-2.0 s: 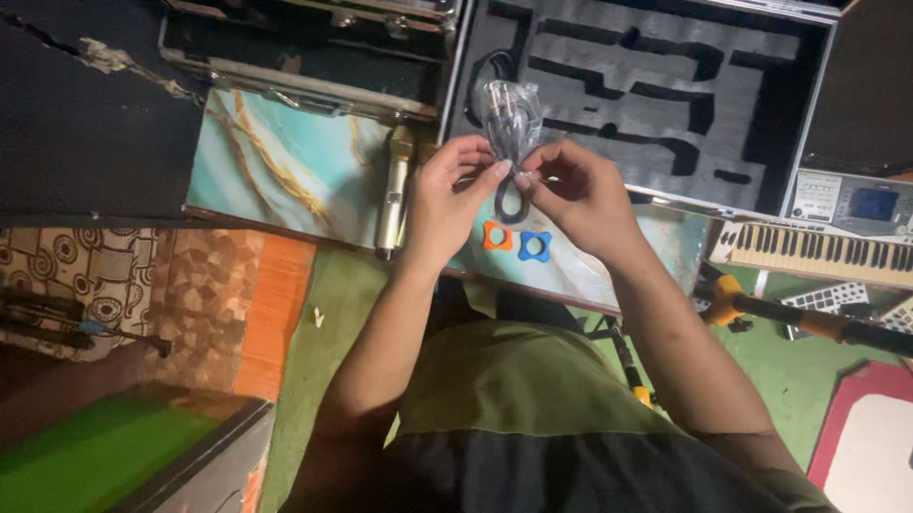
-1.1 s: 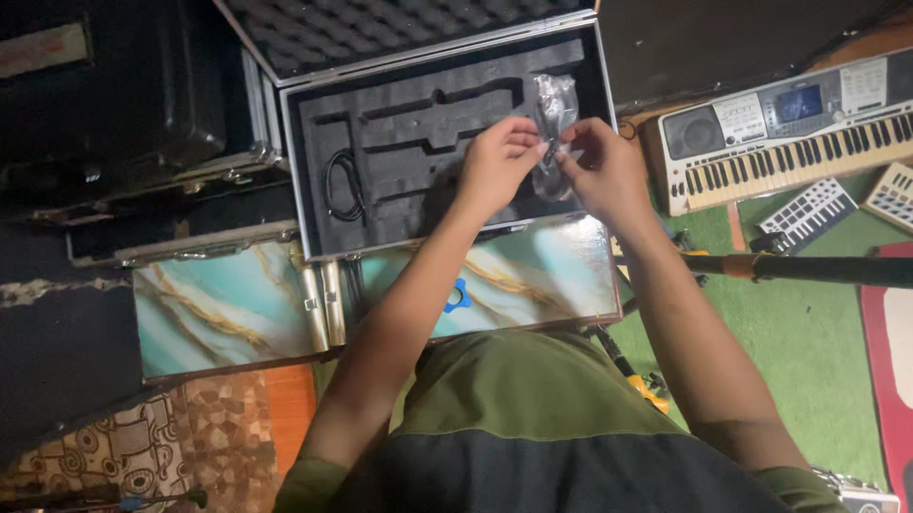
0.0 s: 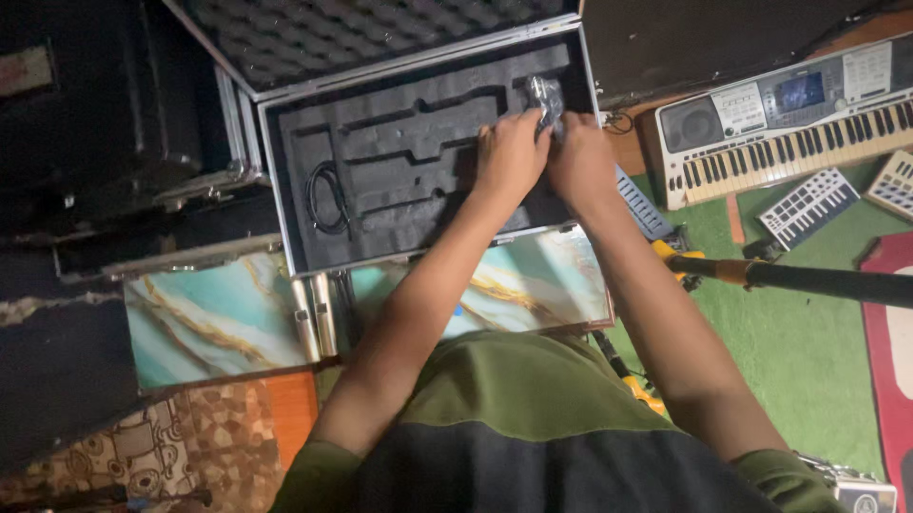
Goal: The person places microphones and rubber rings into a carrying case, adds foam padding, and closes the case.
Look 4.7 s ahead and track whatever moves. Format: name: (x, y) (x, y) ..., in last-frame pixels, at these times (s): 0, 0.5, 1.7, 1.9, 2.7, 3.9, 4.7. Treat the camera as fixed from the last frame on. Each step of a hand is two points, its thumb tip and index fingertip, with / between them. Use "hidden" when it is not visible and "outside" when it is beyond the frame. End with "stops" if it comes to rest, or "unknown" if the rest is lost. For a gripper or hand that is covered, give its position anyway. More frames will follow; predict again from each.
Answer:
cable in clear plastic bag: (546, 117) (546, 171) stops
gold wireless microphone: (304, 313) (304, 313) (304, 313) (304, 313) (336, 303) (297, 324) (320, 341)
left hand: (547, 131)/(540, 121) (441, 290)/(408, 234) outside outside (338, 335)/(313, 312) (287, 387)/(269, 345) (243, 389)/(226, 353)
right hand: (552, 138)/(563, 125) (553, 242)/(558, 189) (222, 490)/(200, 458) (225, 495)/(215, 460) (337, 337)/(344, 314) (278, 332)/(284, 297) (374, 365)/(394, 323)

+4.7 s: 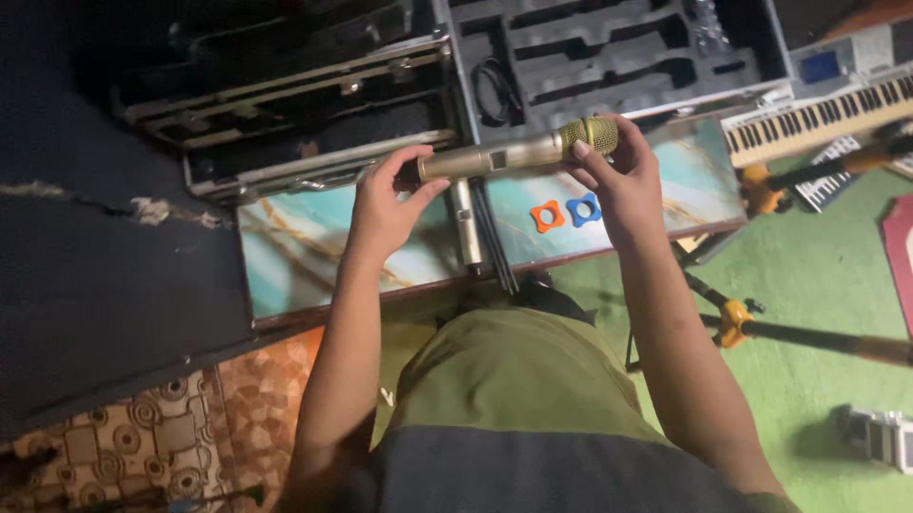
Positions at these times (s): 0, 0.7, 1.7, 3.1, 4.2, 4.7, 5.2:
gold wireless microphone: (506, 155) (644, 75) (633, 22) (652, 81) stops
gold wireless microphone: (465, 221) (465, 221) (465, 221) (465, 221) (495, 206) (487, 202) (438, 165)
left hand: (443, 187)/(429, 153) (573, 95)/(568, 66) (584, 36)/(579, 16) (650, 47)/outside (503, 211)/(479, 202) (496, 212)/(473, 202) (434, 173)/(416, 153)
right hand: (583, 149)/(595, 119) (720, 79)/(733, 43) (695, 32)/outside outside (504, 197)/(488, 181) (493, 180)/(479, 171) (465, 136)/(447, 105)

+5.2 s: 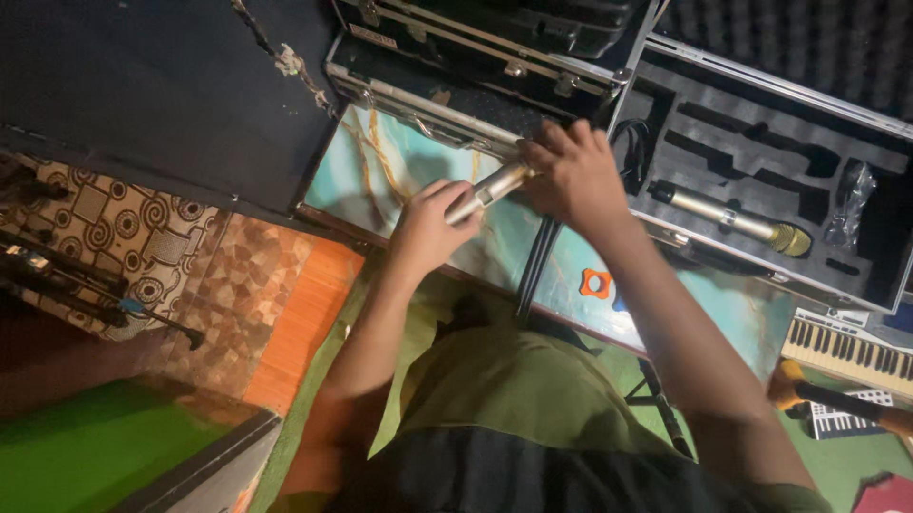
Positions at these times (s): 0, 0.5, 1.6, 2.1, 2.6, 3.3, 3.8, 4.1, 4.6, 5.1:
gold wireless microphone: (488, 192) (556, 187) (780, 155) (737, 103) (741, 93) (773, 81) (729, 40) stops
left hand: (477, 213)/(469, 184) (521, 211)/(518, 170) (714, 154)/(724, 120) (692, 103)/(697, 76) (694, 84)/(698, 68) (732, 89)/(731, 53) (798, 176)/(809, 123) (746, 214)/(744, 162) (700, 237)/(692, 202) (631, 196)/(632, 151)
right hand: (527, 186)/(524, 147) (617, 200)/(622, 157) (827, 203)/(870, 154) (772, 159)/(794, 111) (783, 130)/(799, 94) (805, 144)/(834, 108) (912, 206)/outside (885, 217)/(904, 172) (839, 212)/(846, 167) (727, 202)/(748, 155)

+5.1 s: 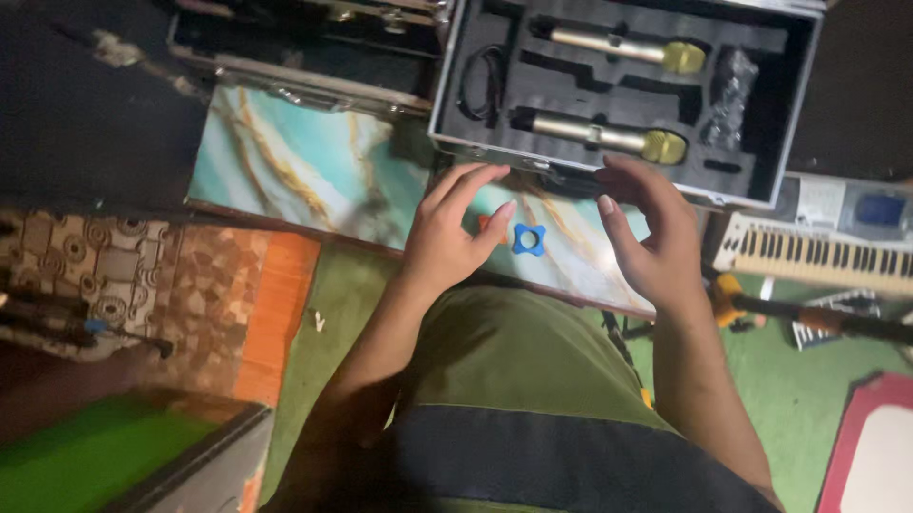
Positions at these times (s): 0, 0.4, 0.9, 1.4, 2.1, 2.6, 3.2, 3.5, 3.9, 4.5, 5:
blue rubber ring: (529, 239) (529, 239) (530, 224) (547, 210) (631, 167) (637, 129) (631, 132) (628, 131) (626, 133) (645, 126) (643, 139)
left hand: (510, 207)/(502, 169) (521, 219)/(510, 220) (521, 225)/(513, 224) (534, 210)/(525, 205) (625, 162)/(618, 146) (637, 123)/(630, 113) (643, 114)/(631, 111) (640, 115)/(627, 113) (640, 113)/(624, 114) (676, 86)/(655, 93) (687, 135)/(699, 55)
right hand: (602, 201)/(611, 158) (570, 224)/(573, 214) (544, 231)/(544, 224) (565, 215)/(573, 209) (656, 173)/(668, 161) (664, 126)/(680, 114) (659, 124)/(666, 122) (661, 123)/(662, 117) (657, 118)/(660, 118) (688, 103)/(694, 97) (781, 151)/(812, 100)

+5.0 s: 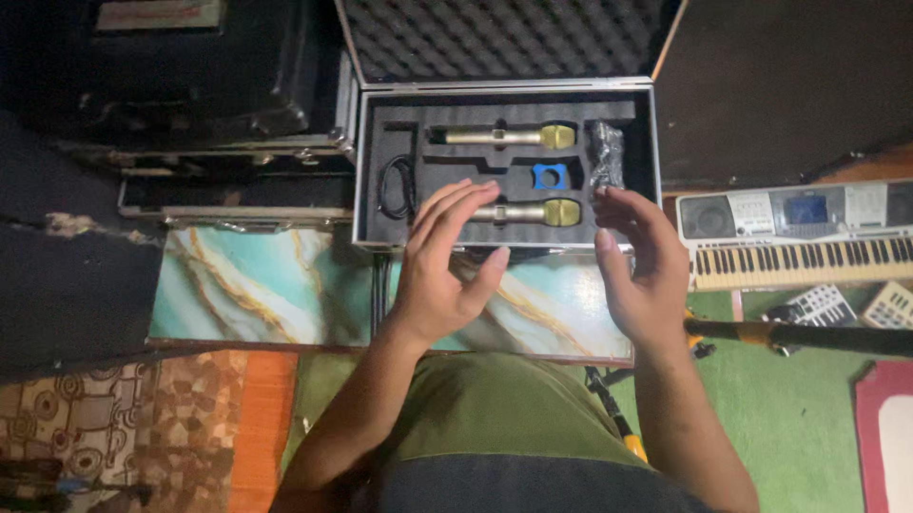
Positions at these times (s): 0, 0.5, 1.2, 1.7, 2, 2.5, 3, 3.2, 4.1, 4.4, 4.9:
orange rubber ring: (443, 320) (443, 320) (426, 306) (425, 298) (424, 298) (430, 306) (471, 296) (488, 277) (447, 178) stops
left hand: (503, 250)/(489, 190) (321, 359)/(290, 303) (413, 307)/(399, 302) (417, 302)/(408, 300) (412, 300)/(406, 300) (400, 325)/(398, 315) (449, 314)/(440, 300) (470, 293)/(461, 279) (440, 181)/(431, 181) stops
right hand: (600, 235)/(611, 192) (461, 309)/(458, 261) (434, 304)/(436, 297) (427, 300)/(433, 298) (429, 303)/(431, 301) (440, 324)/(444, 312) (485, 318)/(489, 302) (504, 295)/(509, 283) (458, 177)/(466, 173) stops

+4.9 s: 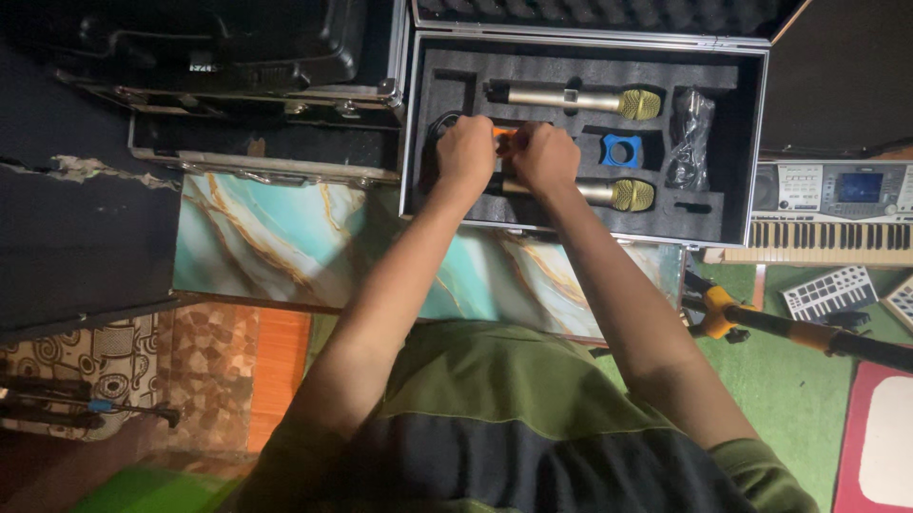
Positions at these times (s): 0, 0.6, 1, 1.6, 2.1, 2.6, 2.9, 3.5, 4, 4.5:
thin black antenna rod: hidden hidden hidden (401, 330) (427, 267) (426, 270) (428, 281) (576, 294) (727, 224) (656, 153)
left hand: (493, 137)/(486, 138) (506, 149)/(501, 129) (508, 311)/(492, 250) (413, 333)/(395, 315) (443, 297)/(432, 298) (430, 283)/(423, 280) (423, 293)/(414, 287) (497, 292)/(499, 277) (621, 209)/(621, 196) (580, 145)/(578, 142)
right hand: (513, 144)/(518, 142) (553, 167)/(559, 141) (613, 301)/(636, 254) (526, 294)/(517, 261) (450, 274)/(442, 267) (444, 258)/(431, 250) (454, 267)/(443, 259) (646, 300)/(647, 281) (810, 254)/(812, 231) (716, 179)/(723, 162)

